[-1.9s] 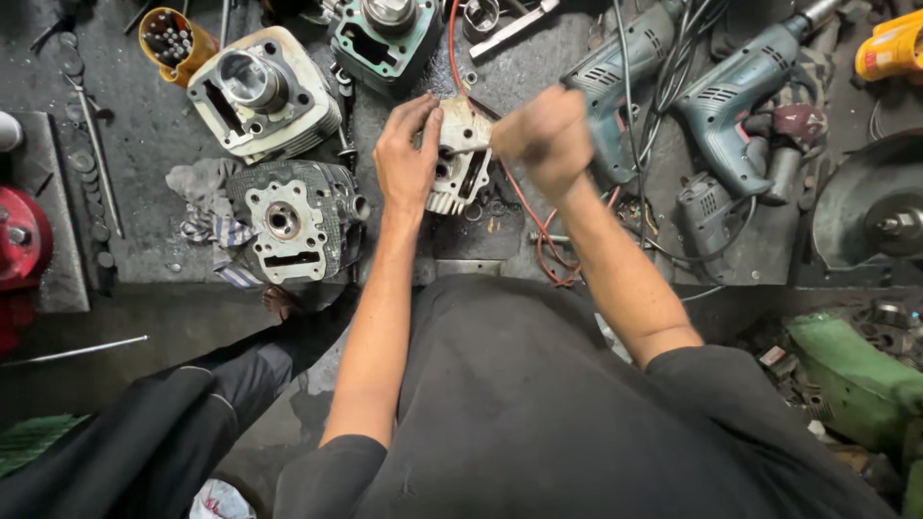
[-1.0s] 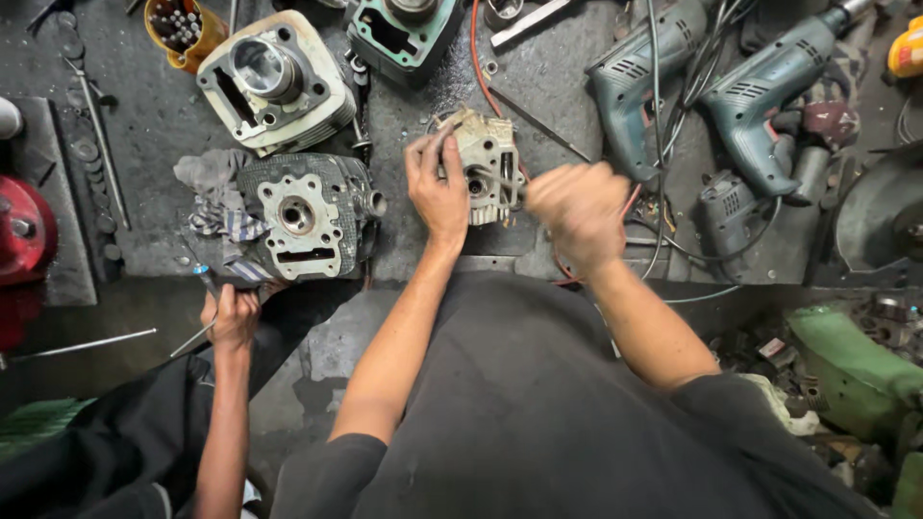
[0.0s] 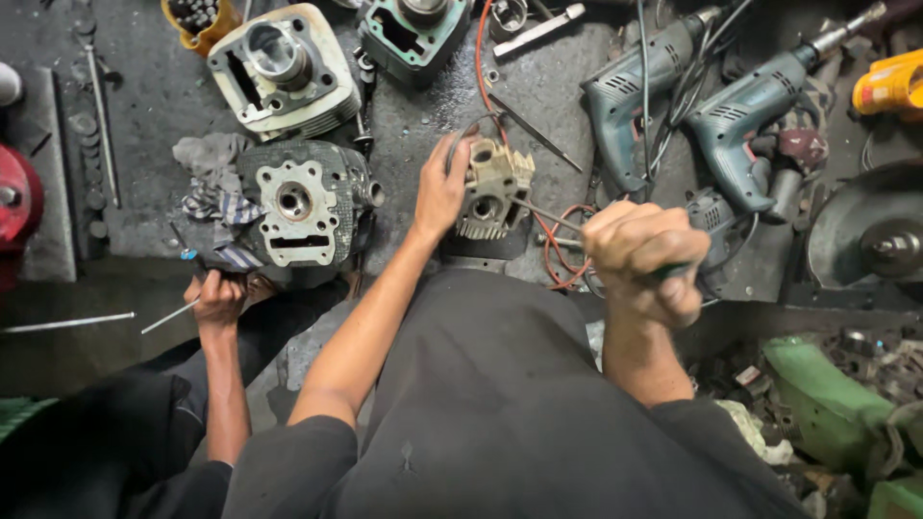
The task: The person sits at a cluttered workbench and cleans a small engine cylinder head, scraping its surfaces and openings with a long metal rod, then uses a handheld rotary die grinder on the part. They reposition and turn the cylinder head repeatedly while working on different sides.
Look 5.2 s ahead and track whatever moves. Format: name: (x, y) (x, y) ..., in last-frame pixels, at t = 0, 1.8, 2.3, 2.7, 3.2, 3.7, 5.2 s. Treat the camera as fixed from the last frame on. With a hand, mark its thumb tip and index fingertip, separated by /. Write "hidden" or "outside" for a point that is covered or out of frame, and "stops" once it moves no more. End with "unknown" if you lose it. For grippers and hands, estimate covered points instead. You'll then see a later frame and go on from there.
small beige cylinder head: (492, 189) (485, 237) stops
long green-handled screwdriver: (594, 235) (509, 189) (392, 122) (408, 135) (426, 133) (433, 128) (496, 153)
flat silver metal bar: (538, 32) (538, 32) (564, 77) (581, 106) (599, 136) (580, 160) hidden
left hand: (464, 140)/(474, 131) (493, 190)/(509, 166) (360, 121)/(403, 112) (378, 132)/(414, 130) (402, 129)/(444, 141) (411, 125)/(453, 141) (488, 146)/(512, 135)
right hand: (666, 283)/(639, 274) (587, 86)/(561, 83) unknown

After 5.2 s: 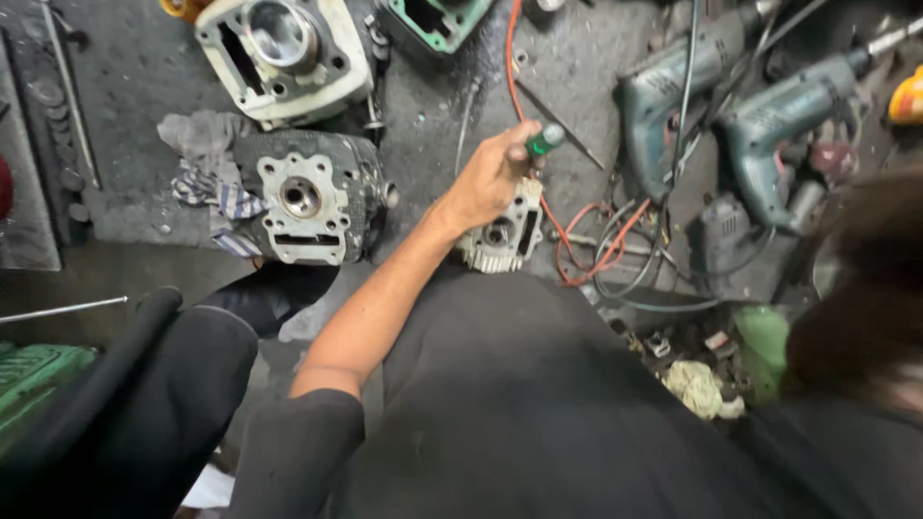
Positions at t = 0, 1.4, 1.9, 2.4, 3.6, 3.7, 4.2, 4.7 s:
small beige cylinder head: (505, 231) (505, 231) (501, 222) (513, 153) (510, 170) (509, 168) (516, 169) (507, 167)
long green-handled screwdriver: (528, 153) (584, 188) (658, 238) (664, 208) (635, 208) (627, 208) (609, 232) (591, 231)
left hand: (523, 151)/(544, 130) (551, 183)/(565, 136) (517, 161)/(528, 155) (472, 157)/(511, 149) (508, 165)/(491, 125) (506, 170)/(488, 121) (521, 162)/(494, 114) (533, 178)/(508, 115)
right hand: (817, 247)/(821, 178) (571, 179)/(561, 166) (643, 216)/(644, 202) (647, 199)/(652, 181) (746, 244)/(679, 241) (731, 247)/(670, 244) (685, 307)/(646, 284) (650, 308)/(620, 287)

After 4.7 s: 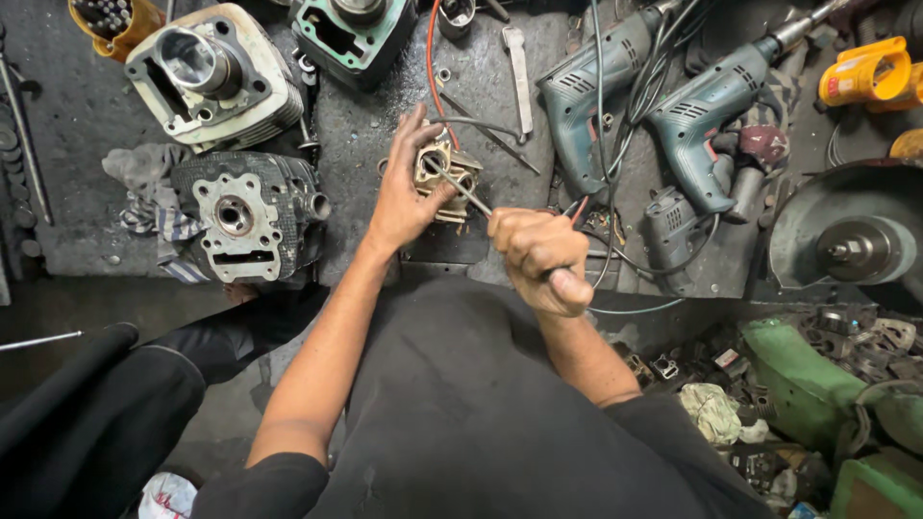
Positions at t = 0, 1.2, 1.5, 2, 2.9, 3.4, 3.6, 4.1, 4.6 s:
small beige cylinder head: (447, 180) (446, 175) (445, 175) (444, 181) (410, 196) (419, 198) stops
long green-handled screwdriver: (496, 219) (512, 225) (519, 245) (536, 207) (453, 204) (460, 211) (484, 203) (450, 211) (519, 210)
left hand: (462, 184)/(434, 128) (478, 188)/(419, 144) (476, 190)/(419, 146) (473, 197)/(428, 151) (423, 215)/(395, 166) (430, 221)/(409, 167) stops
right hand: (555, 288)/(538, 276) (655, 308)/(594, 280) (581, 299)/(564, 280) (650, 251)/(589, 244) (575, 242)/(554, 243) (532, 245)/(527, 242) (598, 255)/(570, 247) (543, 239)/(529, 239) (664, 271)/(592, 256)

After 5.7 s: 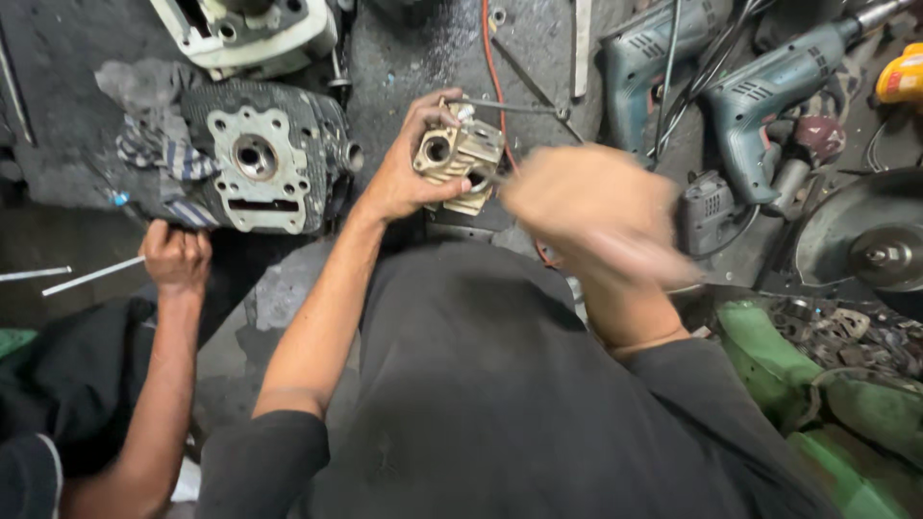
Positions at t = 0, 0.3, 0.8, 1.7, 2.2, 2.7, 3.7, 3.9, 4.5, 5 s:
small beige cylinder head: (459, 160) (452, 164) (450, 167) (449, 166) (464, 160) (482, 190) (479, 208) (497, 205) (478, 178) (472, 172)
long green-handled screwdriver: (548, 202) (572, 193) (530, 197) (516, 210) (542, 207) (565, 248) (537, 243) (580, 243) (584, 256) (566, 249)
left hand: (467, 189)/(455, 126) (459, 193)/(446, 131) (455, 201)/(442, 142) (458, 202)/(446, 144) (484, 183)/(437, 122) (483, 214)/(482, 147) (477, 240)/(484, 156) (499, 225)/(491, 169) (471, 179)/(460, 141) (467, 164)/(452, 132)
right hand: (640, 244)/(592, 228) (691, 241)/(621, 220) (636, 245)/(613, 226) (590, 249)/(578, 232) (600, 238)/(580, 226) (611, 308)/(591, 288) (557, 267)/(546, 267) (652, 291)/(615, 272) (630, 305)/(611, 278) (660, 289)/(621, 272)

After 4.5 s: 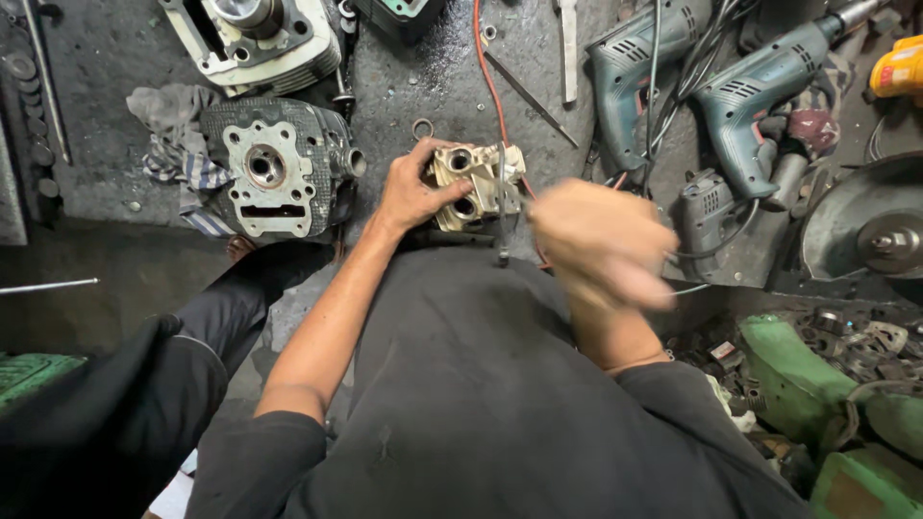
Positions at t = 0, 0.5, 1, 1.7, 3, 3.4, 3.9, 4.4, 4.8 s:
long green-handled screwdriver: (565, 231) (549, 226) (551, 222) (517, 198) (529, 205) (503, 219) (537, 200) (536, 200) (538, 180)
left hand: (470, 184)/(458, 149) (465, 170)/(450, 141) (479, 191)/(463, 156) (475, 204)/(463, 162) (486, 213)/(475, 147) (492, 212)/(451, 120) (493, 191)/(452, 133) (493, 189)/(449, 144) (503, 189)/(439, 134)
right hand: (605, 267)/(597, 256) (635, 252)/(605, 249) (628, 256)/(614, 258) (581, 203)/(578, 225) (596, 257)/(589, 254) (526, 273)/(526, 275) (599, 247)/(595, 254) (624, 227)/(614, 237) (628, 217)/(625, 223)

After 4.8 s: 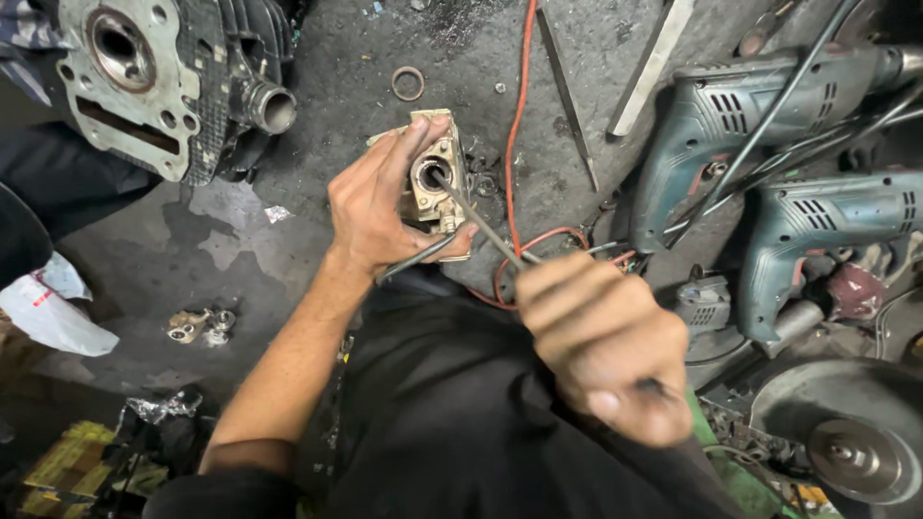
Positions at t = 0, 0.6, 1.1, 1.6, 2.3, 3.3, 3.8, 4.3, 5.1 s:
small beige cylinder head: (431, 183) (432, 185) (433, 188) (441, 188) (448, 183) (451, 177) (452, 173) (454, 176) (460, 185)
long green-handled screwdriver: (522, 265) (514, 274) (528, 288) (541, 275) (550, 270) (563, 258) (509, 263) (478, 276) (591, 319)
left hand: (481, 213)/(418, 114) (479, 212)/(402, 117) (481, 214)/(404, 126) (474, 219)/(438, 140) (478, 213)/(461, 130) (475, 206)/(455, 99) (490, 205)/(416, 79) (513, 214)/(449, 100) (511, 230)/(436, 124)
right hand: (614, 411)/(605, 386) (591, 414)/(585, 390) (602, 421)/(601, 393) (653, 394)/(640, 354) (627, 407)/(619, 379) (650, 360)/(631, 343) (566, 383)/(543, 360) (479, 425)/(517, 406) (678, 517)/(682, 489)

